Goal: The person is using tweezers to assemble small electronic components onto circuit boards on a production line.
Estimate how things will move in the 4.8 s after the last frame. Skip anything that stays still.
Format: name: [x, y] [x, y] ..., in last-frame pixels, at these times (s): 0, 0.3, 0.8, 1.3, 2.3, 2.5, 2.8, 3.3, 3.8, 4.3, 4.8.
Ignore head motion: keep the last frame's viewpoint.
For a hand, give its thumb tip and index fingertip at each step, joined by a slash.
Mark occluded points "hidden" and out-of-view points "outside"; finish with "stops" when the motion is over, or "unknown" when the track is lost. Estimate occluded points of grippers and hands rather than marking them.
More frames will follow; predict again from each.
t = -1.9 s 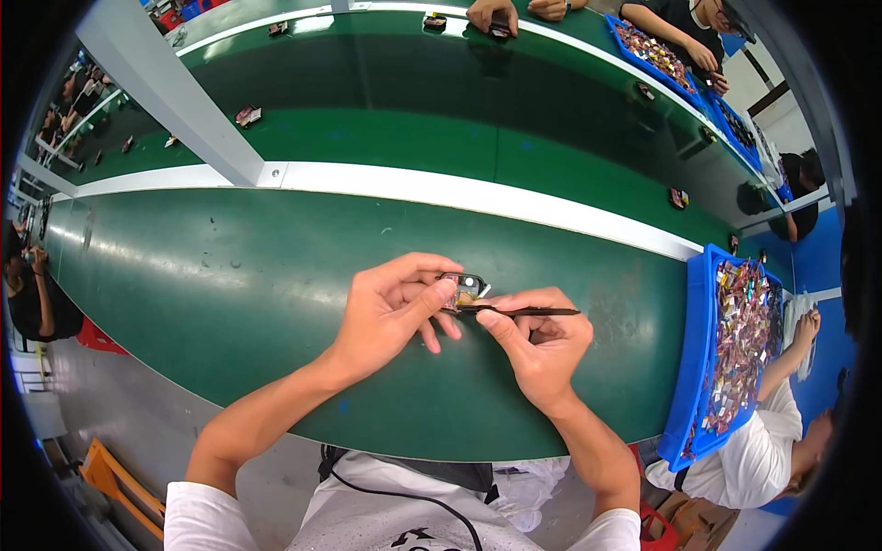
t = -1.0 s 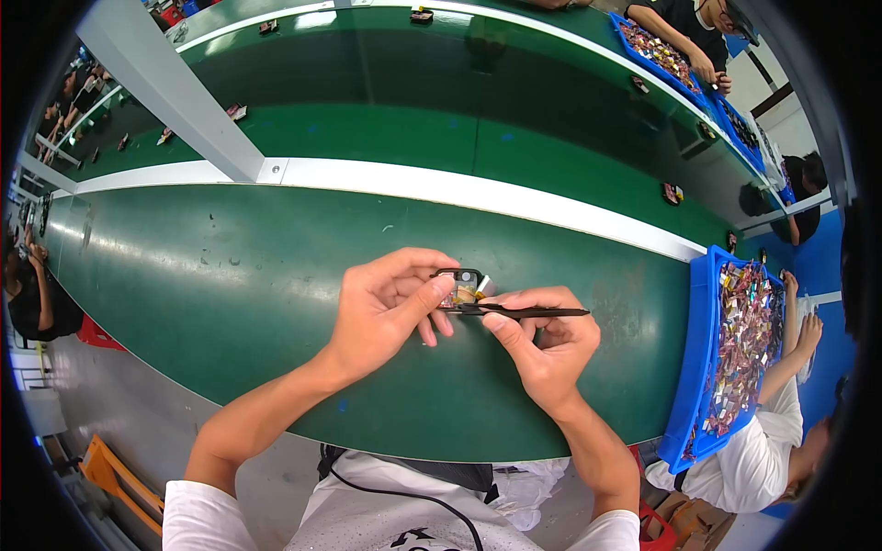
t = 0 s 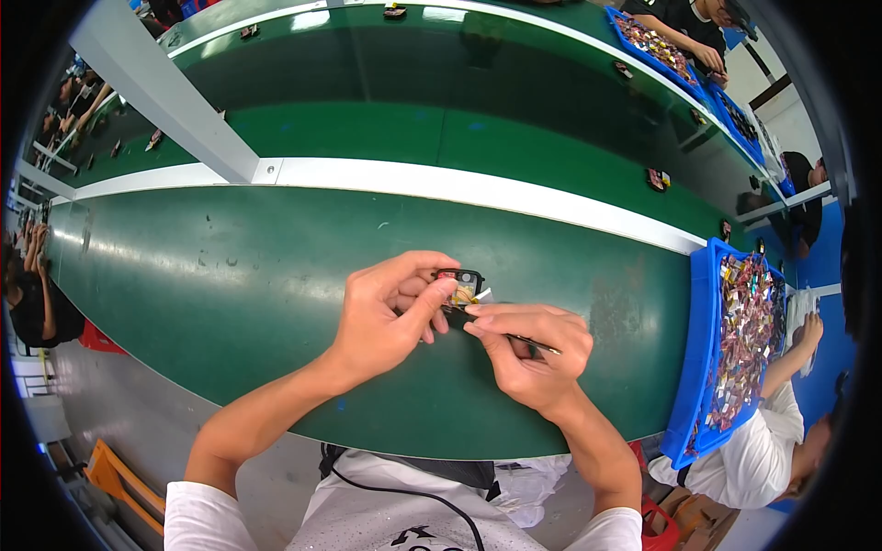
black tweezers: [513, 335] [511, 341] [502, 342] [510, 307] [489, 312] [486, 311] [490, 306] [522, 308] [515, 310] [514, 304] [514, 297]
black casing with circuit board and battery: [462, 292] [457, 291] [448, 293] [394, 118] [320, 105] stops
black casing with circuit board and battery: [657, 179] [657, 179] [657, 179] [657, 179] [643, 171] [652, 176] [544, 236] [455, 288] [453, 296] [460, 298] [462, 297]
left hand: [449, 287]/[455, 268] [450, 295]/[453, 269] [446, 294]/[446, 276] [396, 120]/[389, 114] [611, 152]/[590, 147] [597, 149]/[582, 149] [476, 201]/[471, 200] [433, 267]/[434, 262] [443, 282]/[444, 270] [448, 285]/[448, 277] [454, 289]/[454, 277]
right hand: [480, 320]/[483, 323] [477, 323]/[480, 325] [470, 326]/[472, 327] [486, 301]/[501, 296] [472, 308]/[483, 305] [467, 309]/[479, 305] [467, 313]/[480, 301] [490, 313]/[504, 302] [489, 313]/[505, 301] [484, 314]/[498, 297] [493, 305]/[503, 291]

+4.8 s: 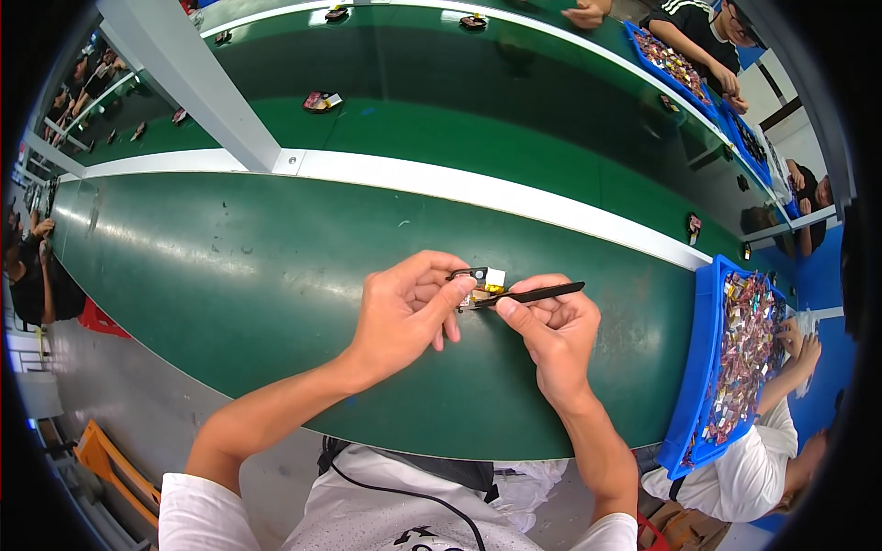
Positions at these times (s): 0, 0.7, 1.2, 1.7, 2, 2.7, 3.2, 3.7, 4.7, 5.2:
black tweezers: [524, 296] [528, 296] [533, 311] [528, 325] [527, 325] [526, 319] [514, 327] [517, 345] [506, 358] [505, 361]
black casing with circuit board and battery: [477, 287] [479, 286] [478, 291] [477, 290] [475, 290] [469, 291] [470, 295] [469, 296] [462, 299] [460, 302]
left hand: [467, 284]/[468, 274] [466, 285]/[467, 271] [461, 278]/[468, 275] [459, 276]/[470, 272] [458, 276]/[469, 271] [451, 275]/[460, 273] [454, 278]/[464, 276] [463, 288]/[469, 275] stops
right hand: [503, 302]/[513, 290] [504, 302]/[513, 290] [502, 310]/[516, 302] [495, 317]/[508, 316] [493, 316]/[507, 316] [490, 317]/[507, 308] [484, 322]/[497, 316] [487, 326]/[485, 326] [480, 332]/[479, 332] [478, 332]/[475, 335]

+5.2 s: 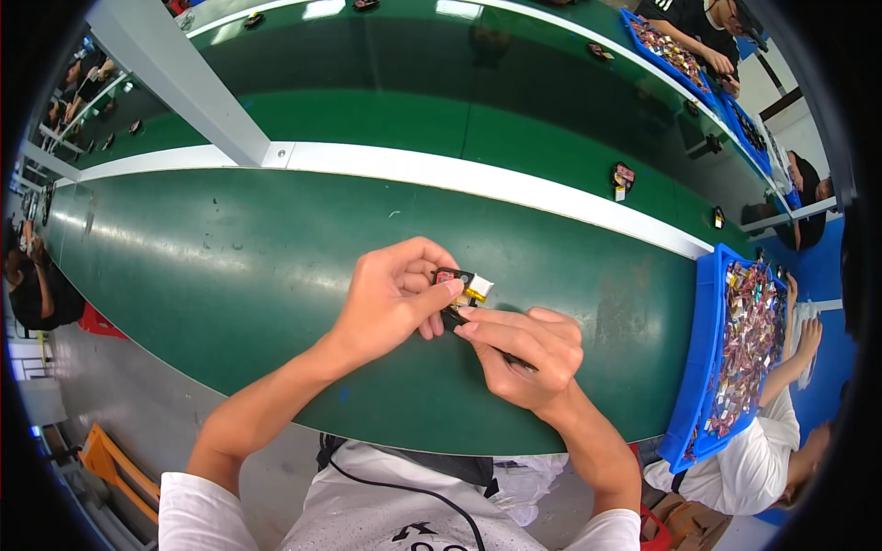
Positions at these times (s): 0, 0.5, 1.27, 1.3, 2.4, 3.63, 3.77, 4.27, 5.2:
black tweezers: [504, 355] [498, 356] [514, 315] [518, 314] [490, 310] [526, 291] [526, 290] [532, 287] [530, 308]
black casing with circuit board and battery: [458, 293] [455, 295] [442, 203] [429, 168] [329, 96] stops
black casing with circuit board and battery: [622, 179] [622, 179] [622, 179] [622, 179] [600, 173] [472, 277] [473, 278] [480, 282] [479, 283]
left hand: [454, 282]/[454, 274] [453, 287]/[450, 280] [436, 196]/[429, 190] [430, 165]/[421, 161] [552, 152]/[542, 146] [453, 270]/[457, 257] [457, 273]/[461, 259] [460, 280]/[468, 259] [464, 274]/[472, 263]
right hand: [476, 325]/[473, 328] [478, 334]/[470, 329] [490, 306]/[500, 308] [494, 302]/[505, 304] [475, 304]/[484, 304] [498, 294]/[511, 281] [497, 293]/[511, 281] [504, 292]/[515, 279] [499, 306]/[516, 304]

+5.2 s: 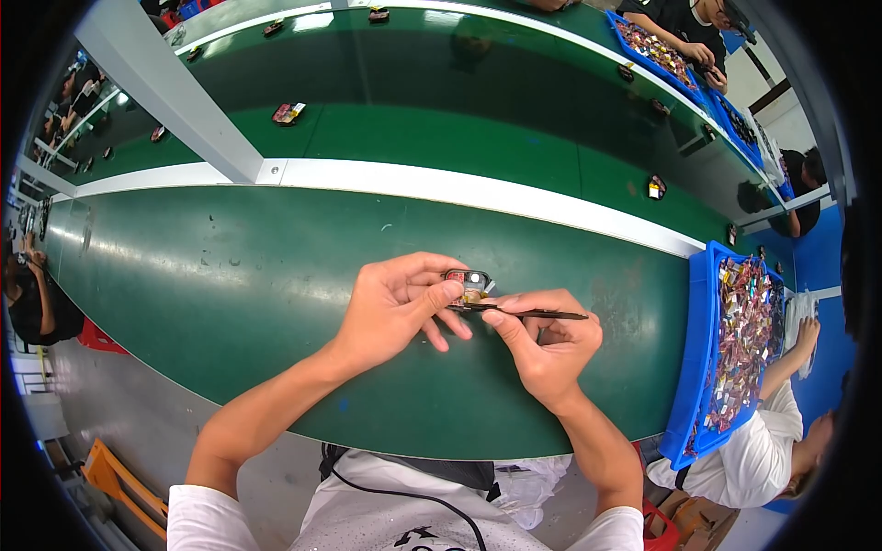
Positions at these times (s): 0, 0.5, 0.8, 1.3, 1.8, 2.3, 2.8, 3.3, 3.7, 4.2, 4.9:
black tweezers: [521, 311] [521, 317] [522, 314] [513, 324] [512, 330] [506, 346] [497, 351] [496, 307] stops
black casing with circuit board and battery: [469, 288] [467, 286] [463, 287] [464, 291] [463, 293] [464, 294] [457, 294] [353, 115] [302, 112] stops
black casing with circuit board and battery: [656, 187] [656, 187] [656, 187] [656, 187] [656, 187] [656, 187] [656, 187] [656, 187] [656, 187] [639, 181] [548, 236]
left hand: [457, 281]/[465, 270] [454, 281]/[463, 268] [452, 278]/[461, 268] [452, 281]/[462, 271] [451, 281]/[461, 273] [457, 285]/[464, 275] [453, 286]/[455, 274] [348, 110]/[341, 112] [519, 110]/[522, 91] [573, 154]/[580, 147] [451, 193]/[454, 189]
right hand: [492, 310]/[507, 308] [488, 312]/[504, 310] [488, 312]/[504, 306] [481, 319]/[495, 312] [481, 323]/[490, 320] [486, 327]/[481, 325] [480, 329]/[474, 327] [479, 298]/[488, 296] [477, 296]/[489, 294] [470, 299]/[479, 296] [471, 301]/[484, 297]

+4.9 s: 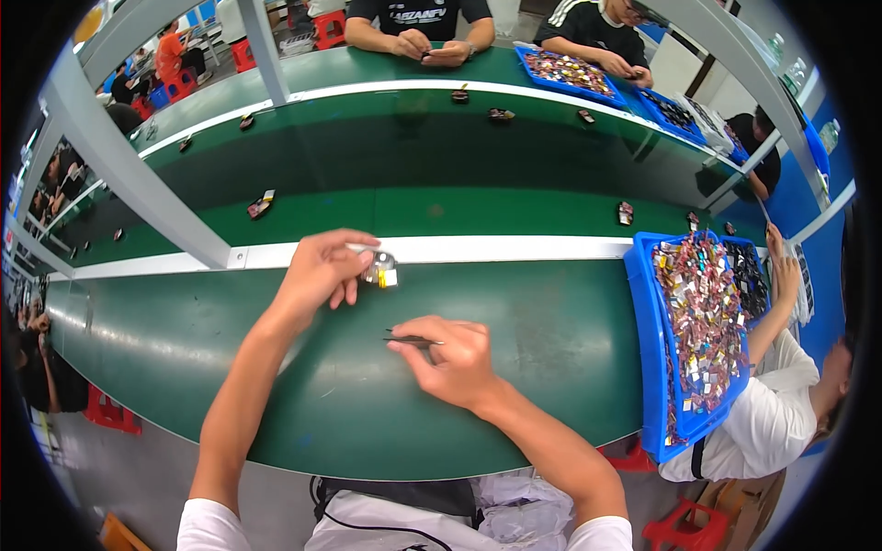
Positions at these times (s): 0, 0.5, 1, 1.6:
black tweezers: [413, 340] [442, 327] [440, 336] [440, 328]
black casing with circuit board and battery: [380, 269] [366, 328] [375, 326] [377, 327]
left hand: [368, 255]/[374, 251] [371, 324]/[375, 315] [380, 329]/[381, 317] [383, 332]/[386, 317]
right hand: [398, 341]/[404, 335] [418, 338]/[427, 322] stops

